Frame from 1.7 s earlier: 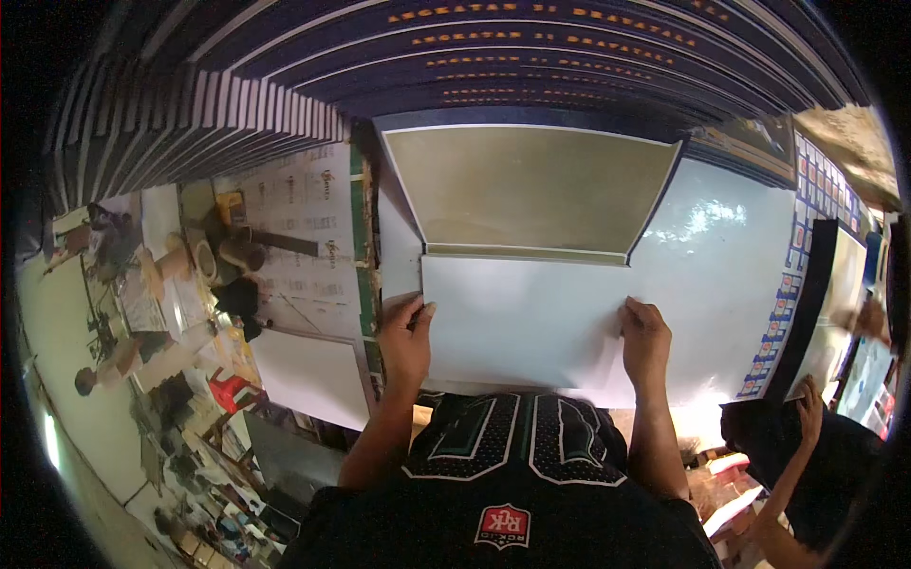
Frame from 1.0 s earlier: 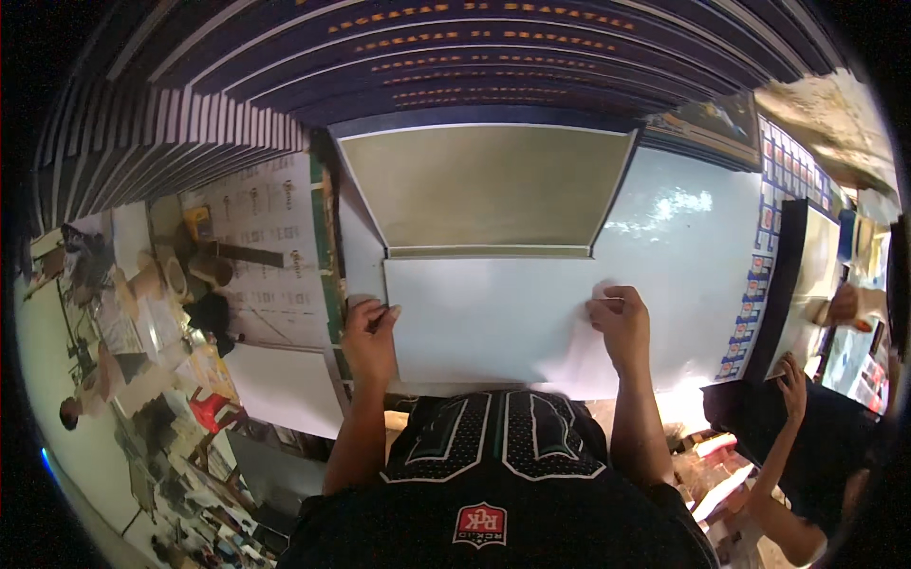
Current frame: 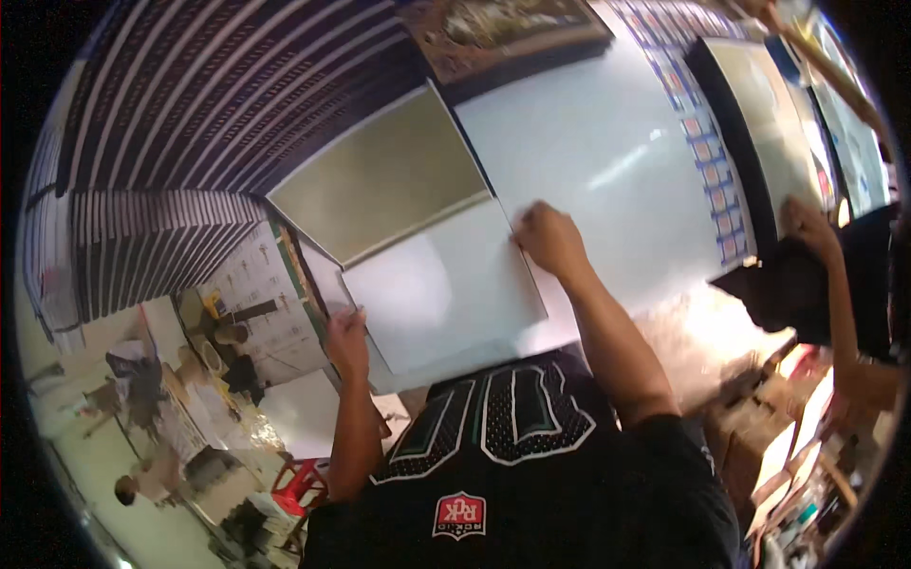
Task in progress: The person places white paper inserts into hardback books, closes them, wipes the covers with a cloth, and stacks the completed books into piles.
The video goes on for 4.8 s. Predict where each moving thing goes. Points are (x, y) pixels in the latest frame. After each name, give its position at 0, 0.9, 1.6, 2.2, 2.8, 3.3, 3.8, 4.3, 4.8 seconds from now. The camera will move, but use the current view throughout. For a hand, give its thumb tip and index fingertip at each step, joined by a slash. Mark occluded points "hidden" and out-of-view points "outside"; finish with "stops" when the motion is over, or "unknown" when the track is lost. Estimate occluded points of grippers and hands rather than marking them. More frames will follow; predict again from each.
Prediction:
white paper insert block: (441, 289) (446, 283) (446, 281) (455, 276) (461, 271) (460, 273) (453, 276) (454, 271) (450, 280)
left hand: (361, 310)/(348, 306) (361, 300)/(347, 294) (359, 300)/(344, 291) (378, 291)/(361, 282) (377, 291)/(365, 279) (377, 291)/(365, 277) (382, 294)/(357, 279) (377, 293)/(361, 275) (378, 297)/(349, 281)
right hand: (517, 229)/(529, 219) (517, 226)/(527, 207) (518, 224)/(524, 203) (537, 208)/(542, 203) (544, 197)/(548, 192) (541, 205)/(546, 209) (540, 204)/(544, 214) (538, 200)/(542, 196) (529, 218)/(537, 197)

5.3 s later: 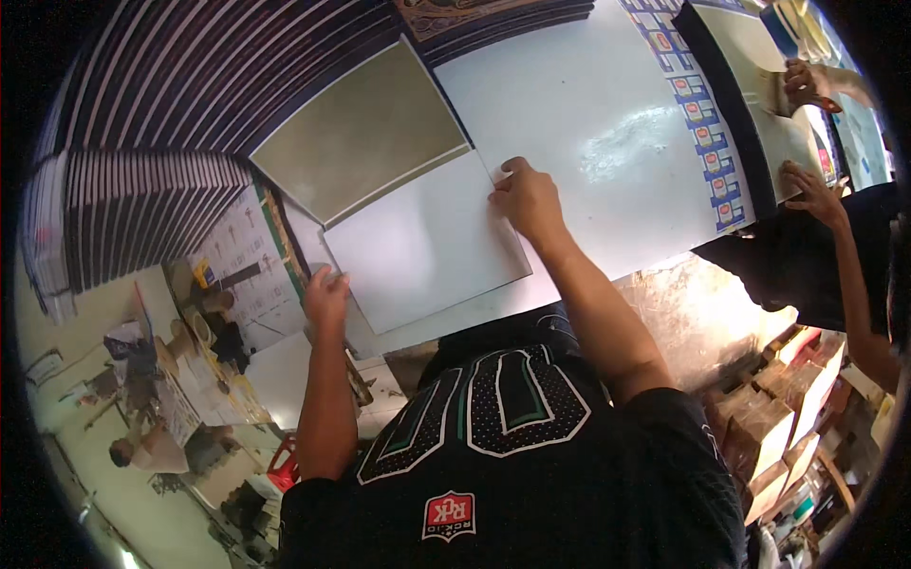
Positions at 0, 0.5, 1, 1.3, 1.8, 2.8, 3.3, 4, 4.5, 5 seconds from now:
navy illustrated hardback cover: (370, 145) (370, 145) (370, 145) (370, 145) (424, 183) (453, 193) (439, 205) (422, 286) (417, 291) (432, 278)
white paper insert block: (424, 245) (428, 241) (429, 243) (427, 249) (436, 258) (450, 273) (451, 275) hidden hidden hidden
left hand: (345, 275)/(327, 265) (344, 276)/(328, 268) (428, 236)/(392, 217) (434, 252)/(400, 231) (445, 321)/(428, 292) (429, 336)/(425, 317) (429, 337)/(427, 316) (442, 330)/(421, 313) (444, 334)/(427, 314) (502, 334)/(504, 320)
right hand: (497, 190)/(507, 168) (502, 193)/(506, 165) (455, 237)/(441, 203) (468, 162)/(478, 114) (521, 117)/(523, 93) (513, 92)/(506, 133) (485, 136)/(469, 167) (443, 322)/(410, 269) (439, 323)/(415, 271) (432, 315)/(411, 271)

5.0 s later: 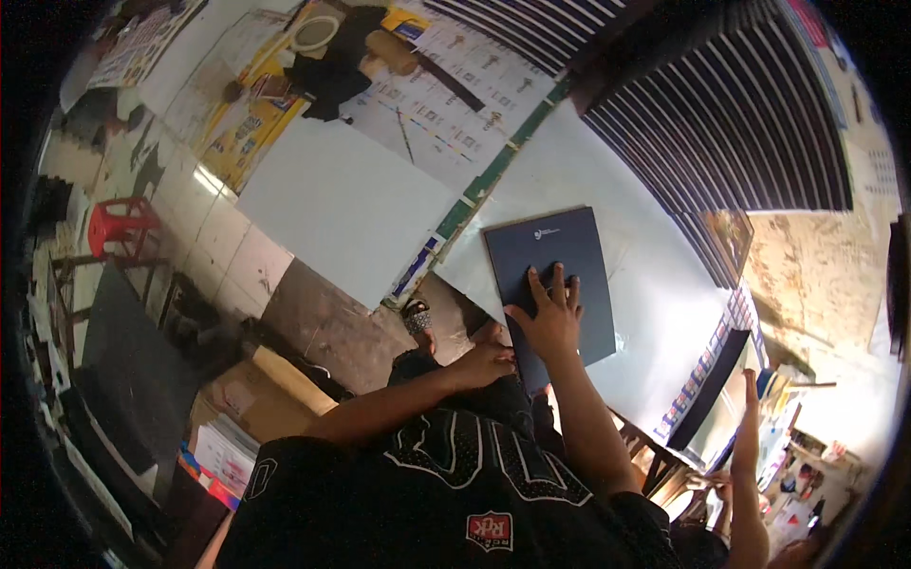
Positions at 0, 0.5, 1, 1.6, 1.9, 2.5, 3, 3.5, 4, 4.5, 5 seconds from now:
navy illustrated hardback cover: (552, 292) (617, 286) (631, 311) (612, 291) (627, 298) (665, 323) (667, 340) (664, 338) (664, 328) (688, 345) (773, 299)
black wiping cloth: (335, 81) (335, 81) (335, 81) (335, 81) (335, 81) (335, 81) (322, 71) (526, 109) (748, 337) (461, 84) (447, 94)
left hand: (513, 366)/(513, 356) (520, 283)/(523, 252) (565, 232)/(557, 229) (566, 222)/(560, 225) (573, 240)/(570, 236) (432, 126)/(370, 82) (331, 88)/(316, 78) (530, 79)/(499, 39) (745, 336)/(766, 322) (473, 87)/(465, 52) (509, 238)/(505, 198)
right hand: (510, 306)/(536, 267) (644, 302)/(658, 266) (682, 356)/(694, 325) (674, 324)/(679, 296) (655, 350)/(666, 323) (679, 382)/(696, 352) (675, 392)/(688, 376) (673, 391)/(685, 373) (658, 370)/(673, 349) (697, 366)/(707, 338) (768, 334)/(776, 324)

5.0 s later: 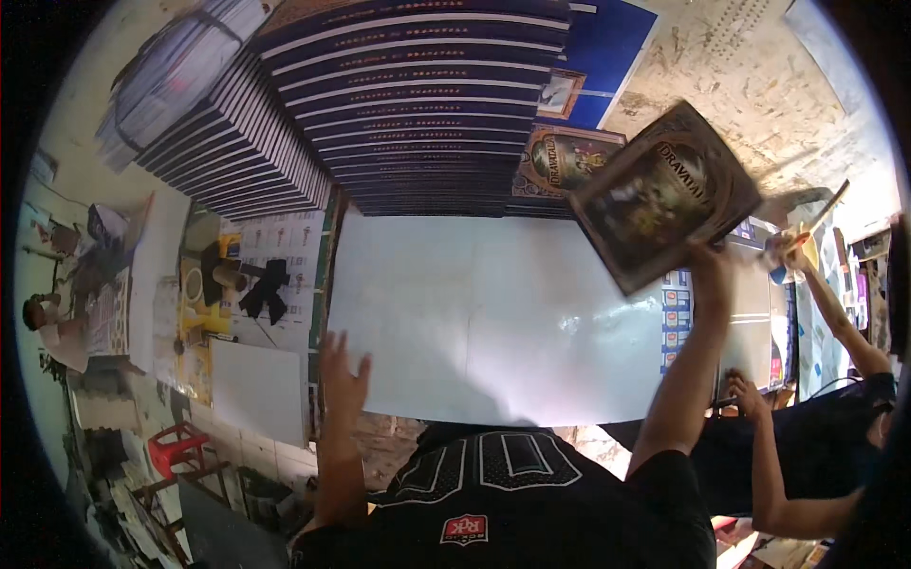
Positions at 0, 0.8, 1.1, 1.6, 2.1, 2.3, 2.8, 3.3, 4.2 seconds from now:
navy illustrated hardback cover: (665, 195) (575, 160) (575, 162) (581, 168) stops
navy illustrated hardback cover: (750, 320) (750, 320) (750, 320) (750, 320) (750, 320) (750, 320) (750, 320) (750, 320) (614, 334)
left hand: (366, 354)/(343, 330) (385, 376)/(369, 357) (389, 373)/(375, 356) (413, 361)/(439, 347) (279, 377)/(267, 359) (312, 368)/(288, 339) (311, 364)/(296, 343) (381, 365)/(368, 329) (544, 257)/(564, 269)
right hand: (692, 234)/(700, 211) (574, 193)/(570, 209) (567, 203)/(573, 229) (382, 356)/(390, 292) (436, 346)/(444, 323) (432, 351)/(449, 322) (432, 351)/(446, 330) (434, 358)/(445, 347) (534, 481)/(533, 477)

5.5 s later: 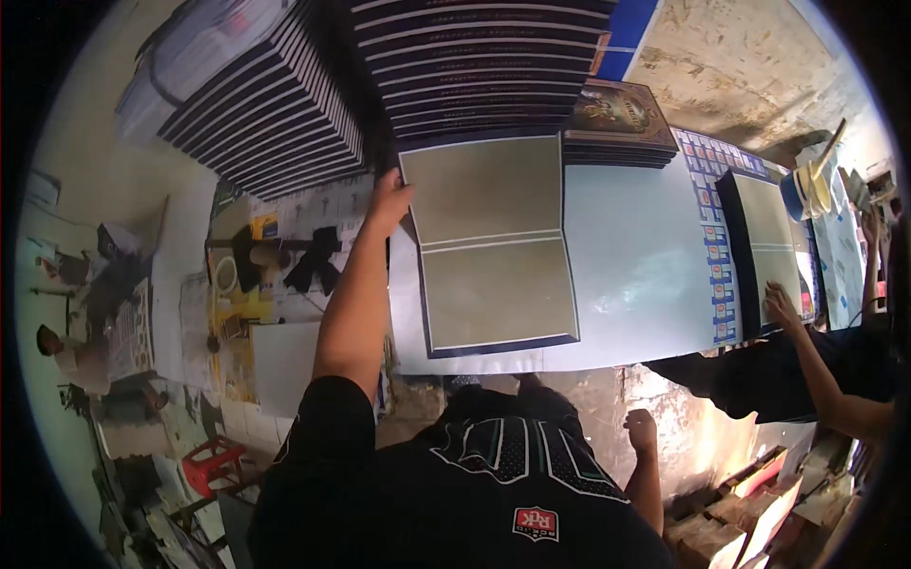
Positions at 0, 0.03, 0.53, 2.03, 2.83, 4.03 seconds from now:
navy illustrated hardback cover: (491, 239) (491, 240) (481, 215) stops
white paper insert block: (295, 367) (295, 367) (295, 367) (506, 319) (495, 295) (493, 295)
left hand: (411, 182)/(412, 171) (415, 184)/(416, 172) (256, 352)/(241, 338) (428, 319)/(420, 311) (420, 299)/(411, 301) (416, 305)/(406, 303)
right hand: (629, 411)/(628, 411) (631, 410)/(629, 411) (555, 379)/(551, 372) (580, 303)/(582, 289) (572, 278)/(576, 277) (572, 282)/(573, 273)

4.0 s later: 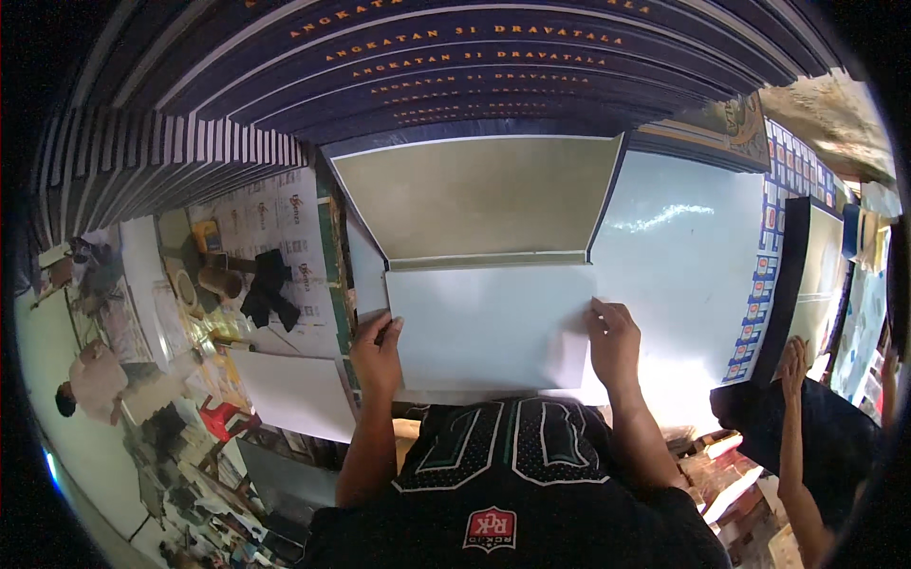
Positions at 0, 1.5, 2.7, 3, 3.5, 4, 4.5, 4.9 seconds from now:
white paper insert block: (491, 327) (492, 328) (492, 317) (494, 318) (490, 320) (488, 325) (474, 337) (476, 335)
left hand: (398, 319)/(387, 312) (391, 314)/(376, 304) (370, 299)/(356, 289) (373, 304)/(356, 295) (373, 298)/(361, 290) (389, 290)/(370, 276) (409, 290)/(399, 279) (408, 293)/(400, 279)
right hand: (592, 311)/(595, 296) (585, 301)/(586, 295) (578, 296)/(593, 270) (575, 298)/(585, 276) (576, 293)/(584, 278) (585, 273)/(591, 267) (610, 271)/(615, 262) (614, 273)/(618, 264)

